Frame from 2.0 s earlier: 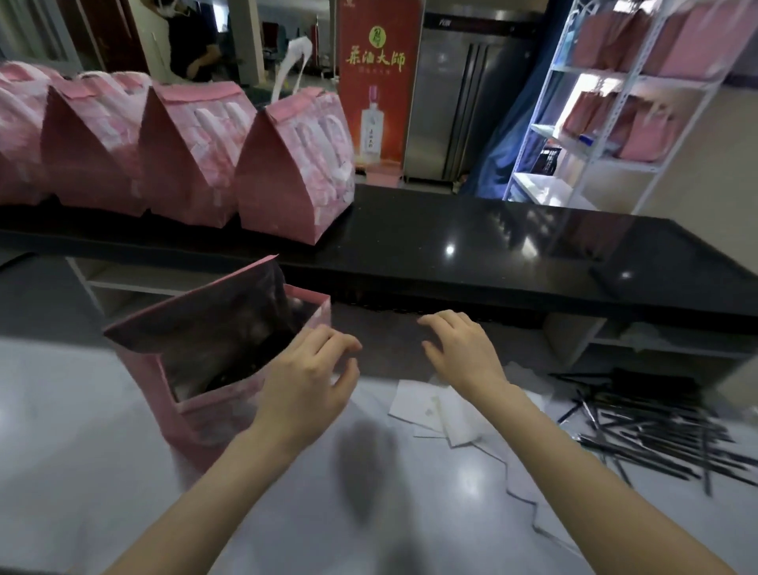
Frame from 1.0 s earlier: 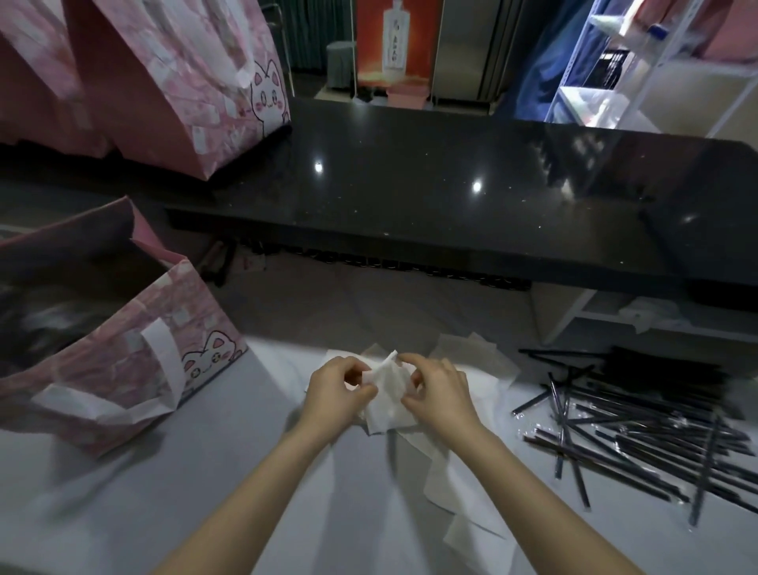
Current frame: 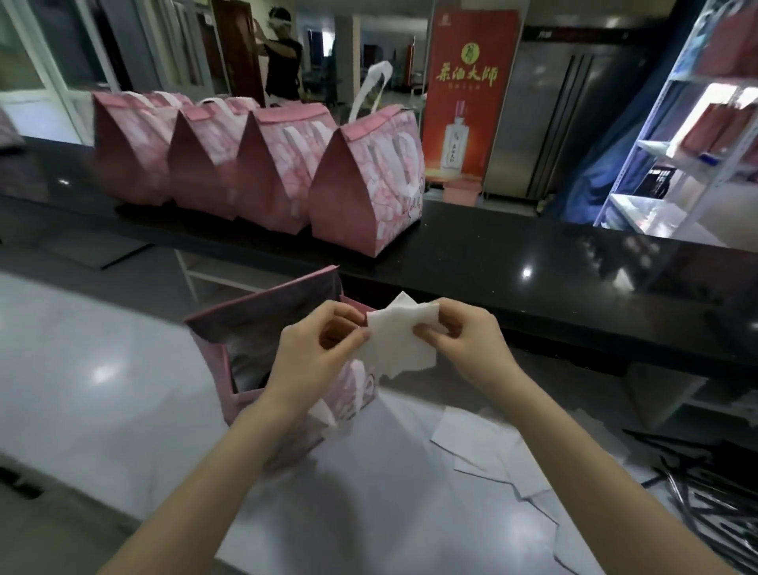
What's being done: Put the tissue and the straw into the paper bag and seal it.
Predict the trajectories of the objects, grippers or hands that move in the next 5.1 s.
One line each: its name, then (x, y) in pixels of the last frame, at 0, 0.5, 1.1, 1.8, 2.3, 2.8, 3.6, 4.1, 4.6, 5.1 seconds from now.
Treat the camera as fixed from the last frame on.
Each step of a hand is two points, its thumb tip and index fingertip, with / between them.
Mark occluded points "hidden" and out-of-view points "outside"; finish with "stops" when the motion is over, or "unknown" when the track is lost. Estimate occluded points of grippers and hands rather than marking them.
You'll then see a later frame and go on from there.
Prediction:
pink cat-print bag: (263, 362) (309, 399) (311, 407) (272, 377) (272, 377) (272, 377) (272, 377) (272, 377) (269, 396) (260, 389)
white tissue: (400, 337) (281, 343) (297, 361) stops
black wrapped straw: hidden hidden hidden hidden (691, 528) (692, 530) (656, 494) (417, 379) (237, 305) (284, 344)
left hand: (368, 334)/(364, 324) (235, 371)/(242, 324) (254, 351)/(256, 310) (611, 460)/(628, 461) (671, 524)/(695, 506) (673, 517)/(684, 491) (647, 505)/(653, 489) (399, 385)/(408, 375) (232, 357)/(198, 300) (243, 400)/(217, 366)
right hand: (416, 330)/(417, 325) (292, 321)/(284, 315) (328, 322)/(320, 314) (678, 486)/(665, 468) (680, 530)/(708, 523) (717, 545)/(708, 533) (673, 503)/(653, 486) (426, 383)/(413, 365) (276, 296)/(265, 295) (303, 340)/(293, 338)

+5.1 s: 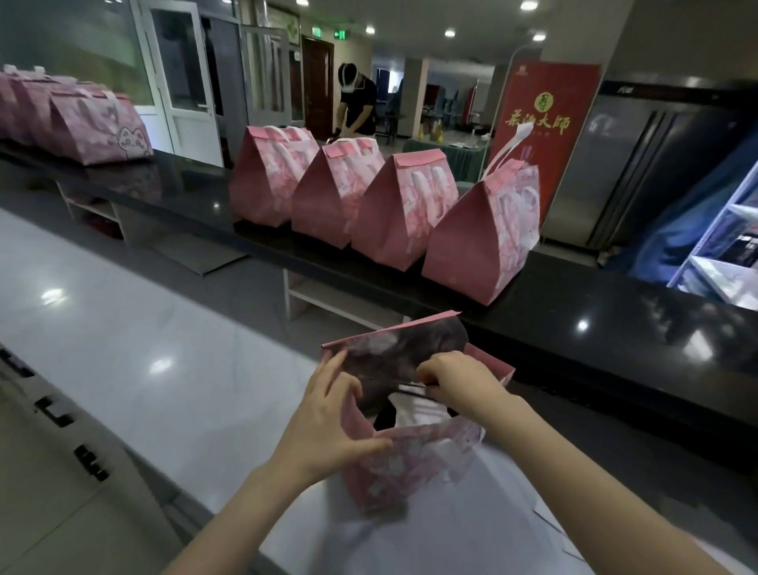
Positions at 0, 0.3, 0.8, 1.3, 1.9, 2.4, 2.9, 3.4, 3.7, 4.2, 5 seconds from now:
pink cat-print bag: (405, 436) (412, 418) (406, 393) (389, 372) (386, 367) (385, 372) (385, 378) (384, 379) (382, 379) (359, 378) (301, 416)
left hand: (391, 446)/(361, 404) (381, 416)/(371, 394) (347, 356)/(356, 339) (346, 311)/(353, 287) (352, 316)/(360, 310) (357, 324)/(354, 312) (374, 329)/(377, 321) (380, 335)/(374, 331) (359, 332)/(359, 323) (322, 350)/(320, 350) (246, 476)/(250, 406)
right hand: (430, 386)/(417, 381) (439, 373)/(434, 369) (456, 401)/(447, 322) (434, 360)/(441, 297) (438, 351)/(436, 329) (441, 345)/(441, 333) (437, 347)/(431, 337) (415, 340)/(407, 336) (400, 335)/(394, 334) (408, 371)/(417, 347) (248, 492)/(344, 430)

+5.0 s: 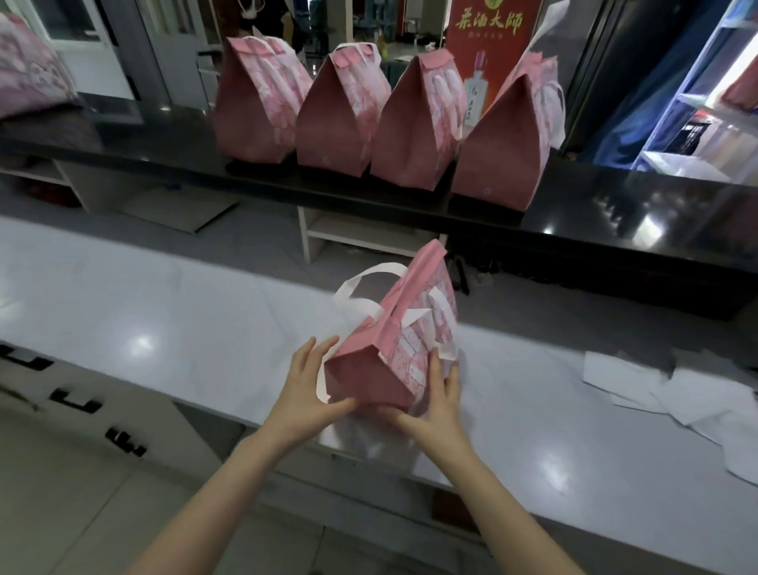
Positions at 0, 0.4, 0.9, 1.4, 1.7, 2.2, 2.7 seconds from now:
pink cat-print bag: (397, 338) (317, 302) (129, 185) (111, 101) (131, 102) (168, 90) (182, 86)
left hand: (358, 400)/(341, 339) (300, 358)/(286, 307) (130, 233)/(76, 181) (116, 142)/(59, 89) (130, 134)/(88, 87) (160, 119)/(130, 71) (174, 117)/(147, 69)
right hand: (375, 409)/(438, 343) (324, 351)/(346, 296) (157, 233)/(160, 169) (132, 142)/(139, 84) (148, 136)/(155, 86) (182, 119)/(194, 76) (195, 116)/(207, 75)

